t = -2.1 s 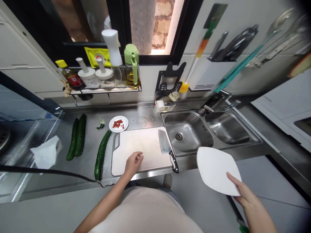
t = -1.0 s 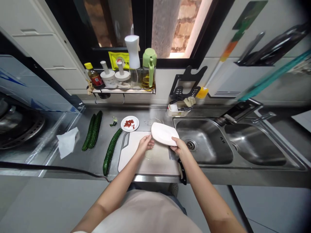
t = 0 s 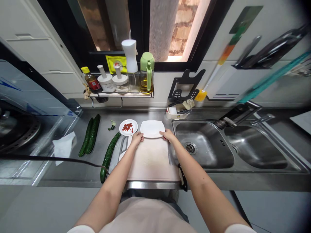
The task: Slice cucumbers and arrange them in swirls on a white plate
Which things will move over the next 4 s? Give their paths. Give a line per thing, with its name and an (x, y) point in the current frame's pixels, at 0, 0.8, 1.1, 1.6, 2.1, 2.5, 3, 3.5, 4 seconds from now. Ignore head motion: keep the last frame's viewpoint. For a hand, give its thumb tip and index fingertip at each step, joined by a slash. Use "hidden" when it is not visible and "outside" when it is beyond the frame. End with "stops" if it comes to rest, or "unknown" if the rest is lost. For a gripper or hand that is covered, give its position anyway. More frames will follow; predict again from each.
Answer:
left hand: (144, 133)/(143, 134) (144, 133)/(143, 131) (144, 133)/(142, 131) (144, 132)/(142, 131) (145, 132)/(143, 132) (144, 132)/(143, 132) (144, 132)/(142, 132) (130, 139)/(129, 137) (117, 145)/(111, 139)

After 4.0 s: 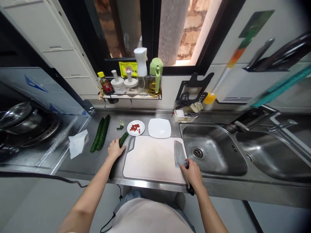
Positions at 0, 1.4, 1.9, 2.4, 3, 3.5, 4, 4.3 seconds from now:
long green cucumber: (116, 152) (130, 154) (130, 157) (129, 156) (130, 156) stops
black-handled kitchen knife: (183, 162) (184, 164) (184, 165) (184, 168) (183, 169) (181, 164) (177, 159) (166, 158)
left hand: (124, 145)/(119, 138) (136, 156)/(141, 146) (136, 158)/(142, 150) (136, 157)/(140, 149) (143, 157)/(146, 149) (146, 153)/(151, 149) (150, 156)/(154, 153) (149, 156)/(154, 152)
right hand: (182, 164)/(187, 160) (181, 163)/(185, 157) (181, 164)/(185, 157) (181, 164)/(186, 157) (180, 163)/(181, 159) (179, 162)/(179, 160) (177, 161)/(176, 160) (167, 160)/(166, 159)

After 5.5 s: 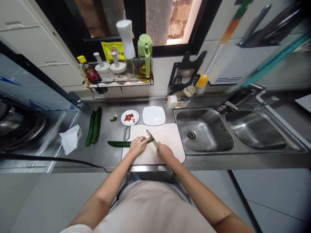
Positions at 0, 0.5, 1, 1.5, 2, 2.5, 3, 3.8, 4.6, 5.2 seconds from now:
left hand: (146, 143)/(150, 138) (146, 143)/(150, 139) (146, 143)/(150, 138) (146, 142)/(150, 139) (146, 142)/(150, 138) (146, 142)/(150, 139) (146, 142)/(150, 139) (146, 143)/(150, 140) (146, 145)/(150, 141) (141, 142)/(142, 140)
right hand: (160, 148)/(158, 146) (163, 152)/(161, 151) (159, 147)/(157, 146) (160, 148)/(157, 147) (159, 148)/(155, 145) (160, 150)/(157, 148) (158, 147)/(156, 145) (160, 150)/(157, 148) (159, 148)/(158, 147) (166, 146)/(165, 144)

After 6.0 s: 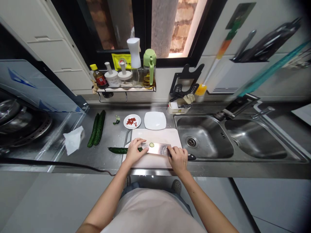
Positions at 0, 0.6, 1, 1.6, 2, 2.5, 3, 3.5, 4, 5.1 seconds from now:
black-handled kitchen knife: (163, 150) (163, 150) (162, 151) (162, 150) (163, 150) (163, 150) (164, 150) (163, 145) (159, 145) (156, 150)
round cucumber slice: (152, 145) (151, 145) (150, 146) (135, 132) stops
left hand: (147, 148)/(146, 141) (149, 147)/(151, 144) (149, 147)/(150, 145) (136, 132)/(134, 133) (135, 131)/(134, 131) (134, 132)/(133, 130) (137, 135)/(136, 133) (144, 145)/(144, 144) (149, 148)/(151, 146) (149, 149)/(151, 146)
right hand: (170, 151)/(168, 147) (171, 151)/(167, 146) (170, 152)/(166, 147) (171, 152)/(168, 147) (172, 151)/(169, 147) (172, 151)/(170, 148) (172, 150)/(170, 148) (170, 150)/(167, 146) (161, 150)/(161, 151) (161, 156)/(160, 156)

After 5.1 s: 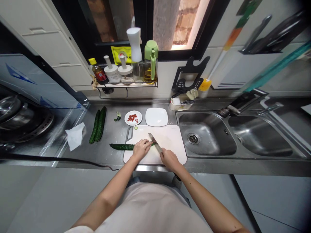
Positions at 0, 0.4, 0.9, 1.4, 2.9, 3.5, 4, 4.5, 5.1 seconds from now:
right hand: (162, 153)/(162, 153) (162, 152)/(161, 152) (160, 150)/(159, 149) (160, 150)/(159, 150) (160, 152)/(159, 151) (159, 151)/(158, 150) (161, 154)/(160, 153) (159, 149)/(157, 148) (160, 152)/(159, 152)

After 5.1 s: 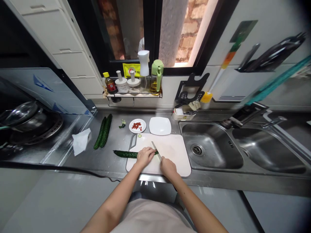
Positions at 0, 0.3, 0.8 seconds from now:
black-handled kitchen knife: (158, 154) (160, 158) (161, 160)
right hand: (164, 162)/(162, 161) (165, 166)/(164, 166) (167, 169)/(166, 169)

